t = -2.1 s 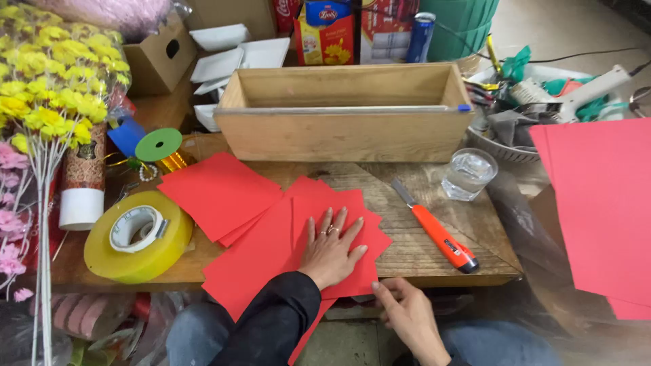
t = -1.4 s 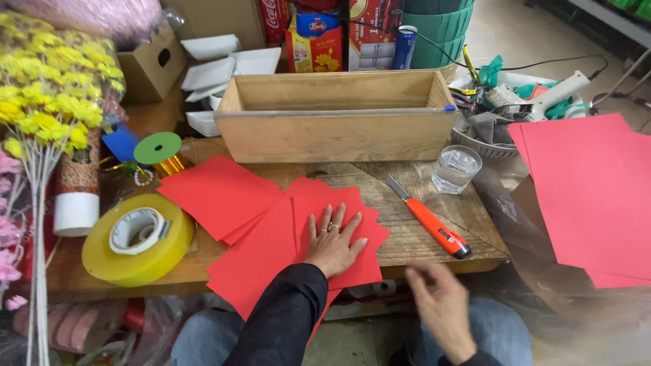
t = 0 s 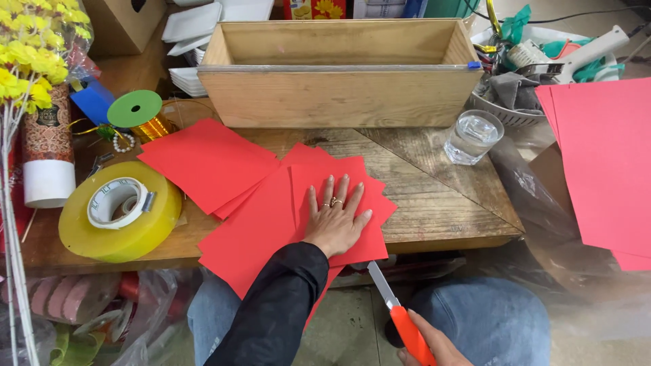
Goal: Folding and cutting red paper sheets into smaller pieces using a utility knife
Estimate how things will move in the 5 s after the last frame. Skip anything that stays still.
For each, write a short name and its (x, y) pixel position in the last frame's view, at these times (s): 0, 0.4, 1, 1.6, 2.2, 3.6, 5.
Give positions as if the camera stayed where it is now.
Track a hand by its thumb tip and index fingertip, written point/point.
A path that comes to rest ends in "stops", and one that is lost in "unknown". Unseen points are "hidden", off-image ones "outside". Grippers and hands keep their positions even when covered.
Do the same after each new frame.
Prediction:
orange utility knife: (403, 319) (406, 308) (408, 306) (411, 305) (408, 297) (404, 270) (389, 215)
right hand: (404, 356)/(412, 311) (398, 340)/(412, 302) (406, 336)/(417, 290) (407, 337)/(420, 292) (404, 325)/(415, 283) (402, 292)/(410, 255) (387, 233)/(393, 206)

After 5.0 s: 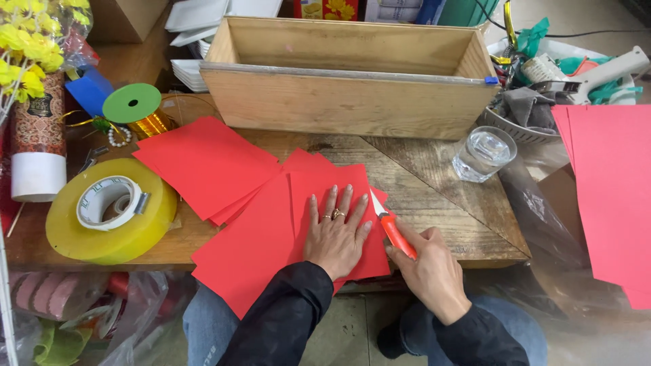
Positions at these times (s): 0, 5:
orange utility knife: (394, 230) (428, 198)
folded red paper sheet: (338, 222) (198, 174)
red paper sheet: (258, 239) (363, 317)
right hand: (391, 249)/(398, 219) (372, 352)/(382, 288)

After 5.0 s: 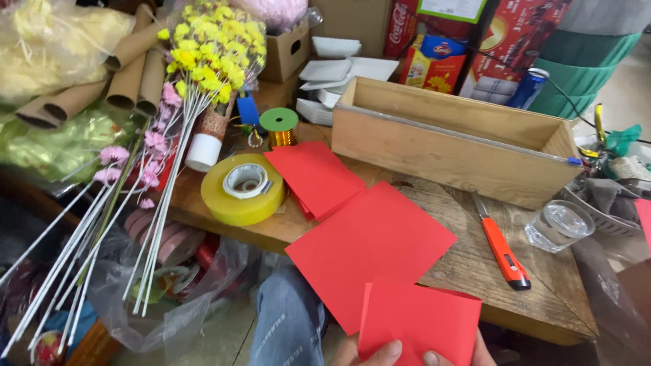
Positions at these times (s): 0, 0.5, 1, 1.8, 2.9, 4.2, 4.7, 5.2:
red paper sheet: (418, 330) (418, 329) (421, 332) (410, 334) (398, 334) (400, 330) (398, 320) (396, 313)
right hand: (426, 354)/(441, 309) (425, 356)/(444, 308) (424, 355)/(442, 309) (433, 364)/(430, 335) outside/(417, 362) outside unknown

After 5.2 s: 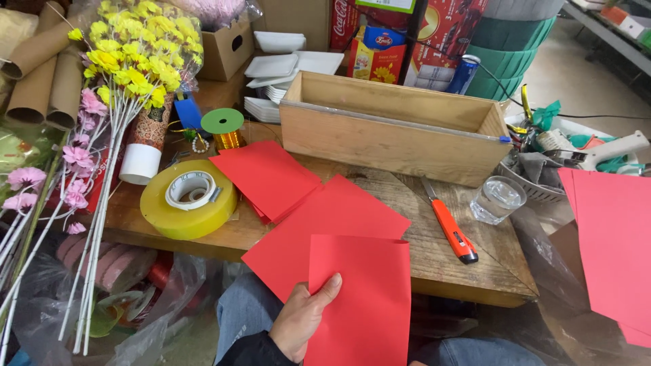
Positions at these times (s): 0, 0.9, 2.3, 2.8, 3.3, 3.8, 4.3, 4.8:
orange utility knife: (449, 224) (449, 224) (449, 224) (449, 224) (449, 224) (444, 218) (465, 283) (413, 334)
red paper sheet: (359, 303) (378, 307) (386, 310) (386, 312) (384, 309) (354, 242) (351, 239) (350, 217)
left hand: (336, 273)/(330, 291) (354, 301)/(346, 309) unknown

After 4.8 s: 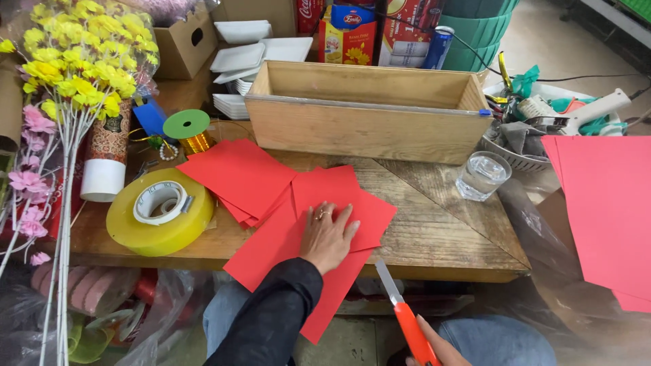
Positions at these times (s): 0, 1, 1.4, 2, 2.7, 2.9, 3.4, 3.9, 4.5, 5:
orange utility knife: (409, 323) (393, 289) (395, 285) (409, 296) (399, 274) (397, 268) (394, 253) (386, 235) (377, 211) (369, 191)
right hand: (413, 365)/(420, 312) (392, 318)/(401, 277) (394, 311)/(403, 274) (411, 324)/(416, 285) (401, 298)/(404, 263) (398, 288)/(402, 256) (395, 273)/(398, 243) (387, 252)/(390, 224) (380, 228)/(383, 202) (370, 205)/(374, 184)

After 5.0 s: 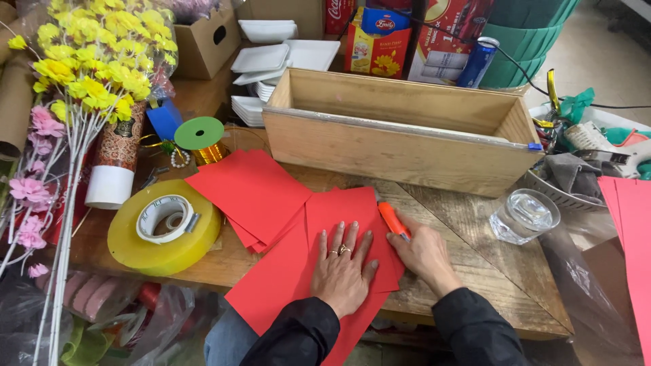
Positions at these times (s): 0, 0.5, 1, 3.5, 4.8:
orange utility knife: (392, 219) (441, 238) stops
red paper sheet: (350, 242) (351, 241) (356, 232) (272, 203) (272, 203)
red paper sheet: (280, 280) (280, 280) (280, 280) (352, 314) outside
left hand: (377, 263)/(370, 233) (373, 261)/(368, 233) (350, 255)/(329, 229) (280, 358)/(283, 347) outside
right hand: (392, 237)/(398, 212) (407, 272)/(419, 262) (393, 281)/(395, 281) (450, 345)/(418, 341) outside/(408, 343)

